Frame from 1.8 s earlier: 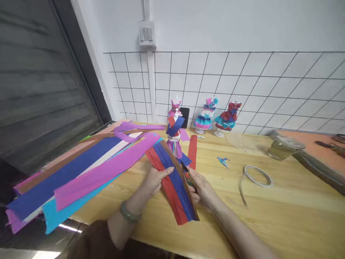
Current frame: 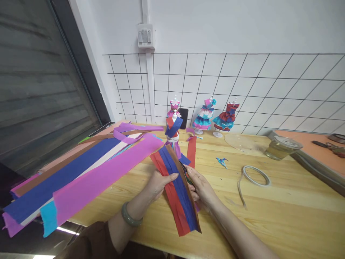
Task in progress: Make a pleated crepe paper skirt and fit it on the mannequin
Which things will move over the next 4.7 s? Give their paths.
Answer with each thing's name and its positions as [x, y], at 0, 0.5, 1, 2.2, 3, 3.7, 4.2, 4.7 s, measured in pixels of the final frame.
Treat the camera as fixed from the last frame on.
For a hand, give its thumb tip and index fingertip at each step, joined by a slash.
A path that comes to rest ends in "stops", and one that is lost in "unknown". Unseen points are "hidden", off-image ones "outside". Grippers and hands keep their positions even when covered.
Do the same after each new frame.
red, blue and brown crepe paper strip: [177, 189] [177, 189] [181, 196] [183, 203] [183, 205] [181, 201] [181, 206] [182, 209]
left hand: [178, 175]/[177, 164] [169, 165]/[171, 159] [176, 172]/[176, 163] [179, 177]/[180, 167] [180, 179]/[182, 169] [180, 178]/[182, 169] [171, 166]/[176, 164] [178, 174]/[180, 168]
right hand: [189, 169]/[181, 166] [188, 169]/[182, 167] [188, 169]/[181, 169] [190, 167]/[181, 169] [191, 167]/[187, 176] [192, 168]/[184, 168] [190, 168]/[182, 169] [191, 166]/[184, 173]

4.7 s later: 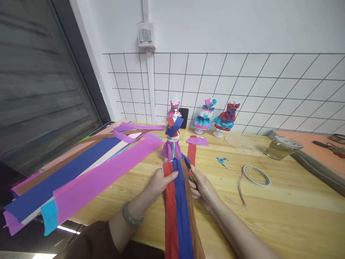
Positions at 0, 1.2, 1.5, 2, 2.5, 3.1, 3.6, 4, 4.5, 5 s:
red, blue and brown crepe paper strip: [182, 209] [183, 210] [177, 215] [170, 218] [178, 196] [184, 183] [172, 182] [170, 182] [174, 186] [179, 195]
pink, white and cyan crepe paper strip: hidden hidden hidden hidden hidden hidden hidden hidden [168, 179] [159, 194]
yellow and black thread snips: [190, 173] [202, 166] [215, 169] [222, 173] stops
left hand: [178, 174]/[181, 168] [178, 173]/[181, 169] [180, 177]/[182, 171] [186, 192]/[189, 185] [183, 197]/[187, 190] [171, 188]/[173, 182] [153, 178]/[157, 168] [154, 172]/[157, 175] [159, 193]/[168, 189] [163, 219]/[175, 210]
right hand: [191, 166]/[185, 173] [202, 161]/[199, 166] [214, 170]/[217, 171] [184, 180]/[183, 181] [201, 167]/[198, 165] [207, 162]/[204, 165] [196, 173]/[193, 165] [193, 175]/[189, 167] [183, 186]/[181, 167] [184, 183]/[179, 183]

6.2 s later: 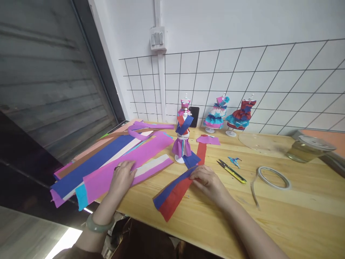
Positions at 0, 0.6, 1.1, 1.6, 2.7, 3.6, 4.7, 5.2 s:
red, blue and brown crepe paper strip: [174, 193] [180, 185] [207, 175] [208, 178] [202, 175] [202, 180] [210, 172] [210, 172]
pink, white and cyan crepe paper strip: [148, 170] [145, 174] [145, 174] [145, 174] [145, 174] [155, 159] [182, 216] [194, 227]
left hand: [137, 169]/[138, 162] [179, 197]/[176, 169] [196, 175]/[200, 166] [194, 186]/[206, 185] [204, 205]/[204, 207] [152, 165]/[154, 166] [185, 196]/[190, 192] [193, 208]/[199, 201]
right hand: [193, 179]/[190, 180] [201, 172]/[200, 171] [219, 155]/[217, 155] [229, 183]/[221, 175] [214, 211]/[207, 204] [212, 211]/[207, 206] [208, 212]/[205, 199] [215, 209]/[218, 190]

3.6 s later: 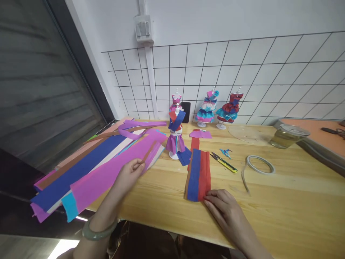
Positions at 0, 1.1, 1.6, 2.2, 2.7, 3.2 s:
red, blue and brown crepe paper strip: [198, 175] [201, 168] stops
pink, white and cyan crepe paper strip: [149, 158] [180, 212] [192, 222] [192, 226] stops
left hand: [147, 165]/[148, 166] [182, 192]/[187, 188] [190, 203]/[195, 195] [189, 210]/[195, 201] [189, 213]/[194, 203] [188, 215]/[195, 205]
right hand: [208, 203]/[203, 199] [204, 205]/[201, 193] [211, 201]/[213, 182] [213, 206]/[203, 198] [212, 207]/[203, 201] [212, 208]/[203, 203]

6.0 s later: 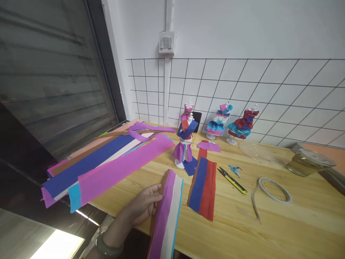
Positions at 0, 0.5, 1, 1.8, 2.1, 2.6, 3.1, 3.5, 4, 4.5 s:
red, blue and brown crepe paper strip: [203, 187] [203, 187] [202, 186] [214, 176] [208, 171] [218, 169] stops
pink, white and cyan crepe paper strip: [168, 214] [167, 216] [166, 216] [166, 218] [166, 217] [164, 216] [166, 213] [202, 220] [211, 232] [210, 234]
left hand: [166, 196]/[167, 189] [165, 197]/[169, 189] [165, 196]/[170, 188] [165, 195]/[171, 186] [165, 195]/[170, 186] [164, 195]/[170, 186] [165, 195]/[169, 183] [196, 201]/[199, 189] [209, 219]/[209, 210] [209, 225]/[196, 203]

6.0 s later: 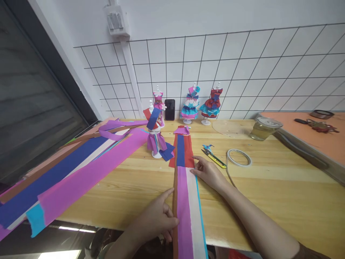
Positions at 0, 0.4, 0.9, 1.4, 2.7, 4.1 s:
pink, white and cyan crepe paper strip: [189, 213] [187, 207] [183, 177] [180, 168] [167, 203] [187, 212]
left hand: [177, 225]/[171, 190] [177, 214]/[170, 182] [179, 176]/[172, 157] [174, 166]/[168, 155] [173, 171]/[172, 159] [179, 185]/[183, 181]
right hand: [193, 170]/[191, 158] [195, 162]/[195, 153] [198, 158]/[198, 150] [179, 198]/[175, 168] [176, 236]/[164, 229] [194, 178]/[201, 185]

